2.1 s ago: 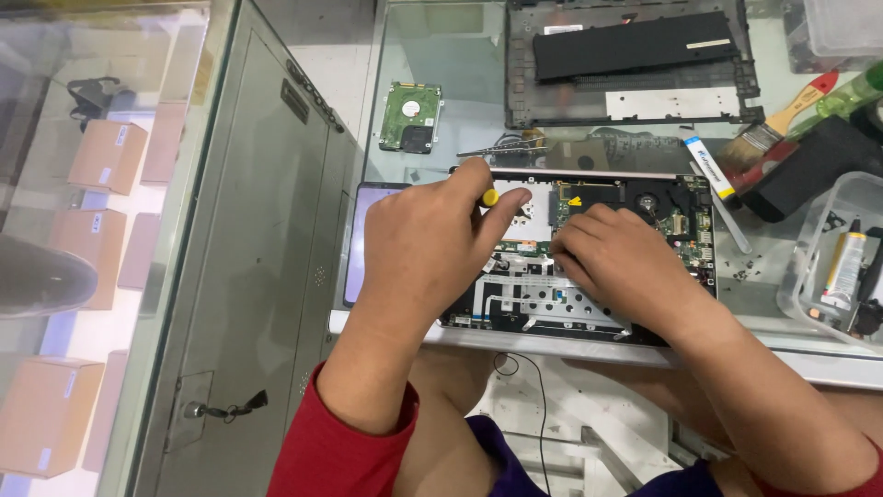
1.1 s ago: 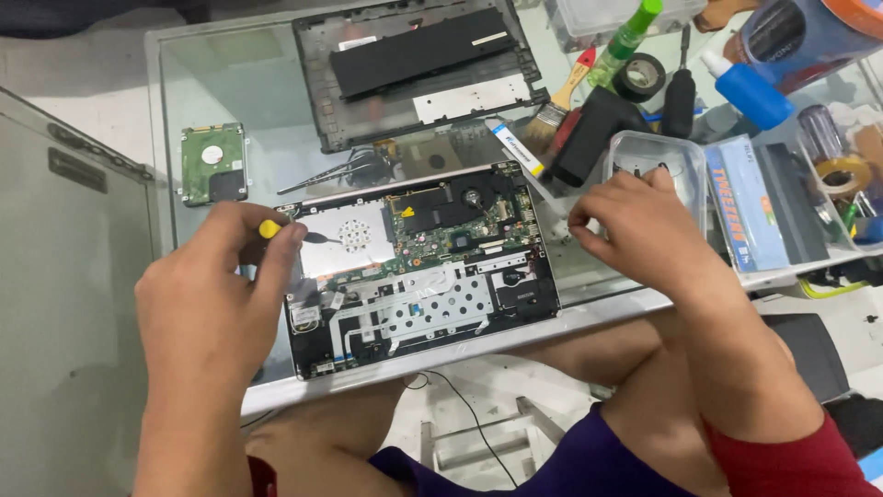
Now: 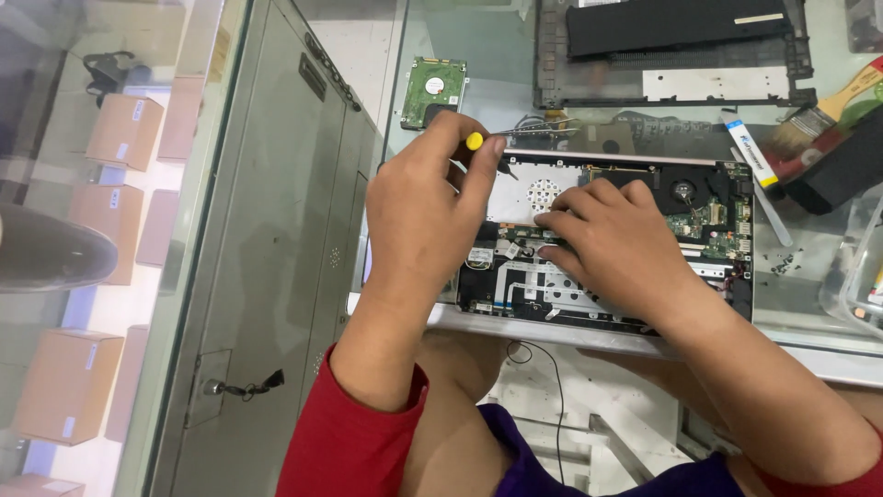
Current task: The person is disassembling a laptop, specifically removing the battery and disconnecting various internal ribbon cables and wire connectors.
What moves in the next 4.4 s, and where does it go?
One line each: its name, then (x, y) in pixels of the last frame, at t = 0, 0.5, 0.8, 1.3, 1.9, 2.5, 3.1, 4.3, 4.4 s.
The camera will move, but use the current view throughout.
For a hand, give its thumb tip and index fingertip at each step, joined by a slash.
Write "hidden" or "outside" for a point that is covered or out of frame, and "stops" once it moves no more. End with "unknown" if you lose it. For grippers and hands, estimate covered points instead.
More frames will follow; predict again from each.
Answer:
black precision screwdriver with yellow cap: (494, 157) (495, 160) (501, 167) (515, 163) (429, 146) (402, 155) (406, 156) stops
left hand: (497, 142)/(481, 149) (497, 145)/(484, 157) (502, 154)/(490, 162) (512, 149)/(500, 161) (385, 104)/(393, 137) (359, 106)/(370, 138) (369, 108)/(373, 141) (380, 113)/(380, 142) (380, 111)/(380, 143)
right hand: (542, 251)/(540, 217) (550, 244)/(559, 228) (605, 216)/(591, 195) (603, 252)/(598, 235) (570, 246)/(560, 228) (497, 235)/(494, 224) (518, 220)/(497, 215) (495, 178)/(483, 169) (492, 177)/(486, 167)

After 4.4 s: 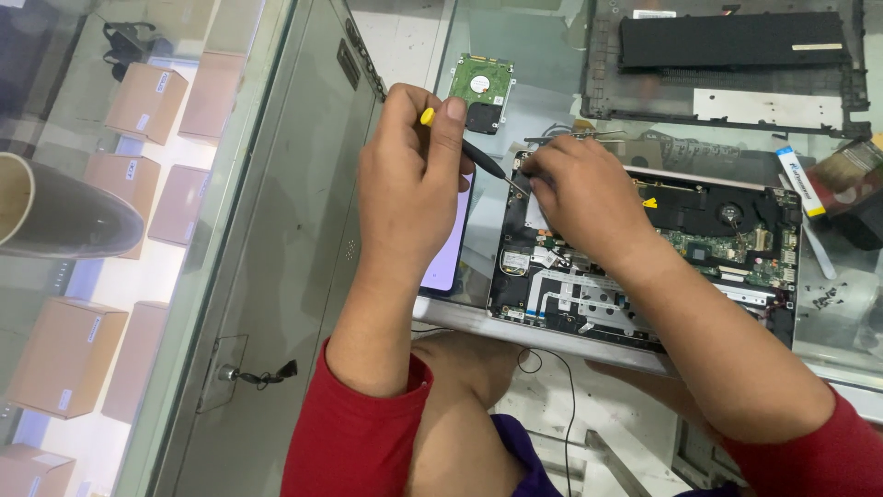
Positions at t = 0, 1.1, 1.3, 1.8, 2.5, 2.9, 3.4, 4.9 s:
black precision screwdriver with yellow cap: (476, 153) (597, 152) (595, 150) (588, 151) stops
left hand: (454, 101)/(444, 135) (505, 143)/(499, 137) (509, 151)/(501, 146) (501, 161)/(503, 156) (505, 167)/(519, 157) (520, 175)/(537, 159) (502, 171)/(520, 150) (499, 187)/(509, 186)
right hand: (534, 182)/(527, 171) (593, 148)/(611, 133) (593, 146)/(610, 134) (588, 146)/(600, 135) (584, 151)/(588, 142) (595, 143)/(605, 133) (590, 146)/(605, 130) (587, 151)/(598, 137)

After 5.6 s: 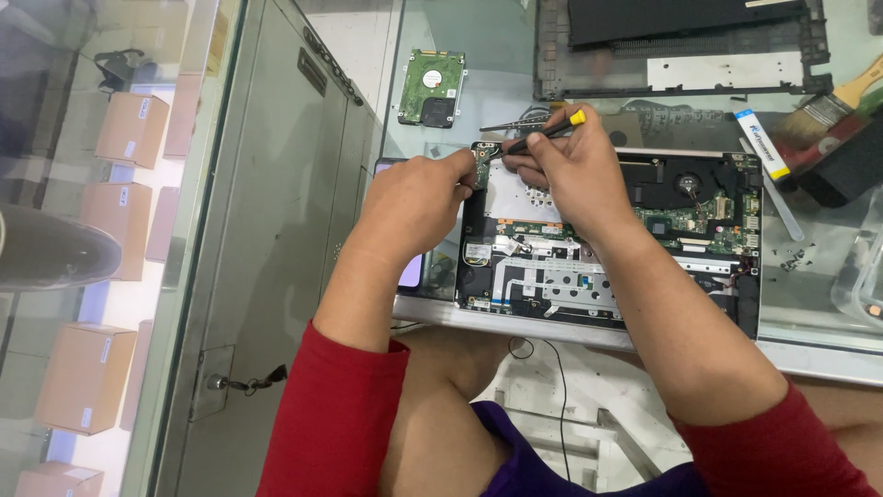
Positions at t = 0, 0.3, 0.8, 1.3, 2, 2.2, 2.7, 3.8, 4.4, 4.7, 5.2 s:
black precision screwdriver with yellow cap: (534, 139) (534, 138) (528, 137) (512, 148) (543, 123) (543, 123) (546, 124) (477, 154) (474, 155) hidden hidden
left hand: (456, 191)/(464, 187) (451, 216)/(458, 217) (445, 252)/(453, 256) (446, 248)/(456, 249) (479, 164)/(478, 135) (469, 155)/(463, 140) (468, 206)/(480, 174) (436, 140)/(467, 106) (466, 166)/(468, 157) (472, 161)/(467, 157) (449, 166)/(455, 182)
right hand: (532, 137)/(543, 120) (533, 139)/(544, 121) (523, 144)/(522, 131) (503, 155)/(495, 145) (541, 127)/(540, 118) (542, 127)/(541, 118) (540, 127)/(540, 117) (475, 166)/(472, 167) (469, 180)/(476, 183) (475, 182)/(476, 187) (528, 206)/(508, 173)

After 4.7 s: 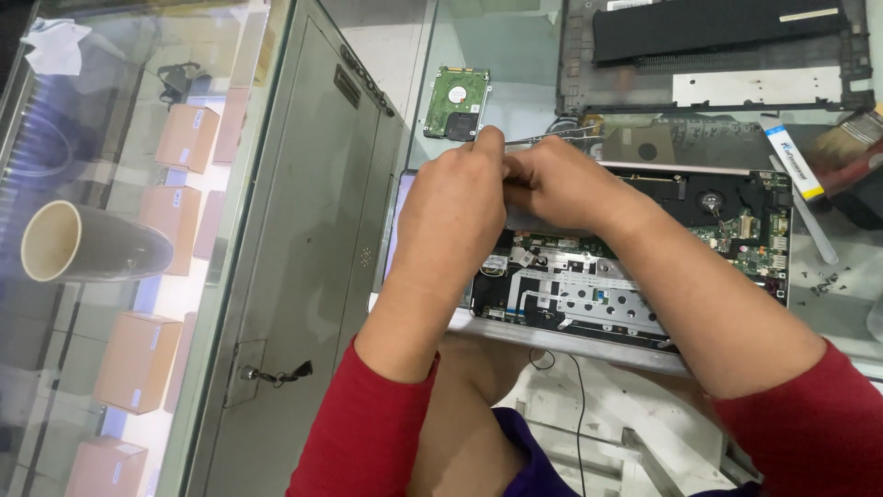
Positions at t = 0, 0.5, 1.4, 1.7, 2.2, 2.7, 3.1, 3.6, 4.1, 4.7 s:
left hand: (492, 174)/(487, 170) (471, 177)/(476, 193) (479, 184)/(476, 204) (484, 198)/(464, 186) (511, 150)/(481, 161) (529, 136)/(519, 95) (483, 154)/(493, 143) (489, 156)/(479, 154) (498, 155)/(481, 151) (502, 159)/(479, 148)
right hand: (496, 193)/(497, 198) (545, 218)/(527, 186) (762, 453)/(722, 434) (763, 455)/(723, 432) (662, 361)/(632, 346) (493, 196)/(492, 194) (501, 184)/(483, 181) (510, 188)/(487, 189) (496, 201)/(485, 181) (502, 186)/(503, 184)

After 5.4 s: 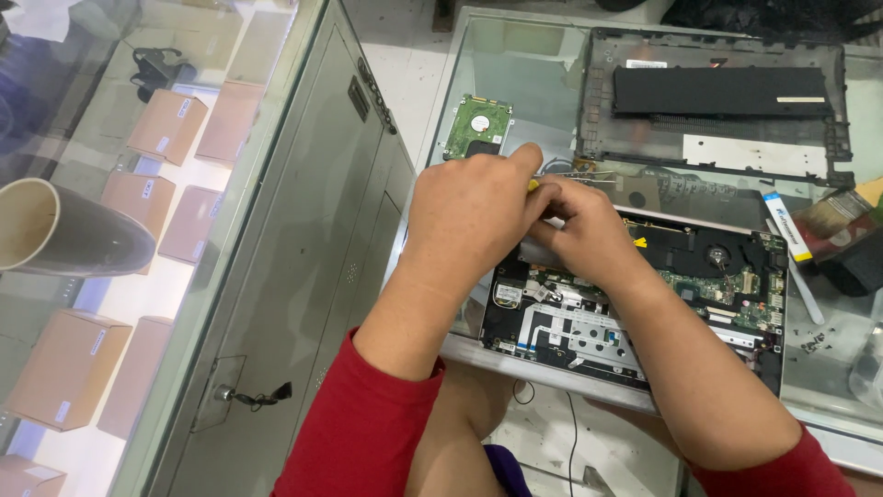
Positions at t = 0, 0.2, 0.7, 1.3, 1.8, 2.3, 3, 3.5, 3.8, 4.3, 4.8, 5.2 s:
black precision screwdriver with yellow cap: (531, 191) (527, 187) (513, 176) (501, 157) (491, 166) (509, 155) (479, 172) (502, 211) (521, 226) (519, 230) (516, 233) (514, 236)
left hand: (542, 187)/(517, 182) (525, 196)/(528, 179) (526, 174)/(494, 176) (499, 126)/(476, 150) (493, 132)/(484, 142) (496, 136)/(497, 136) (484, 141)/(476, 125) (506, 207)/(520, 195) (524, 224)/(537, 227) (521, 224)/(541, 229) (511, 229)/(525, 241) (498, 232)/(509, 236)
right hand: (523, 225)/(524, 215) (522, 225)/(514, 217) (518, 232)/(521, 226) (875, 237)/(878, 237) (840, 323)/(845, 339) (810, 333)/(804, 324) (545, 233)/(527, 224) (515, 256)/(499, 243) (518, 255)/(511, 256) (517, 258)/(515, 249) (513, 257)/(522, 254) (507, 269)/(509, 257)

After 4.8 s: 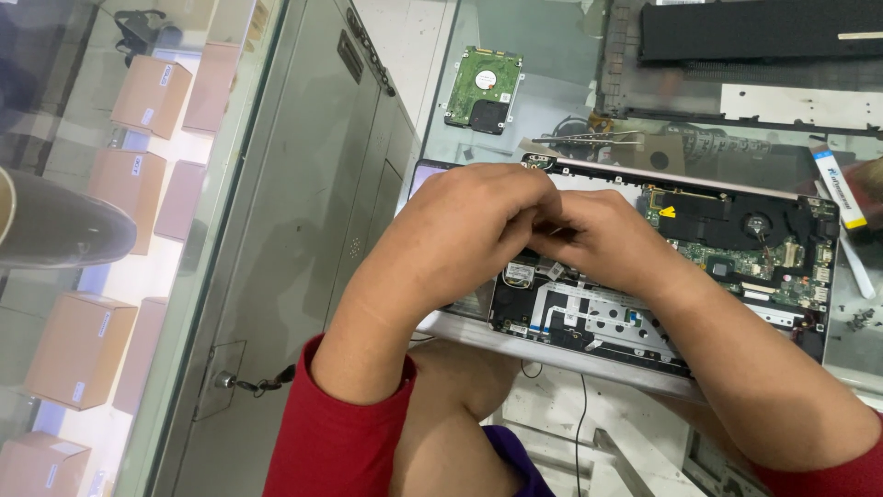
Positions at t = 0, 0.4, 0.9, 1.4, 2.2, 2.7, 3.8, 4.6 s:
black precision screwdriver with yellow cap: (529, 213) (526, 216) hidden hidden hidden hidden (518, 227) hidden
left hand: (523, 211)/(539, 224) (508, 215)/(521, 218) (477, 247)/(506, 242) (475, 234)/(488, 249) (485, 237)/(512, 217) (498, 208)/(504, 210) (537, 217)/(465, 259) (519, 227)/(524, 212)
right hand: (525, 236)/(534, 233) (518, 251)/(520, 237) (519, 245)/(526, 250) (531, 250)/(530, 259) (545, 250)/(547, 259) (520, 236)/(523, 238) (512, 247)/(525, 246) (531, 243)/(522, 248)

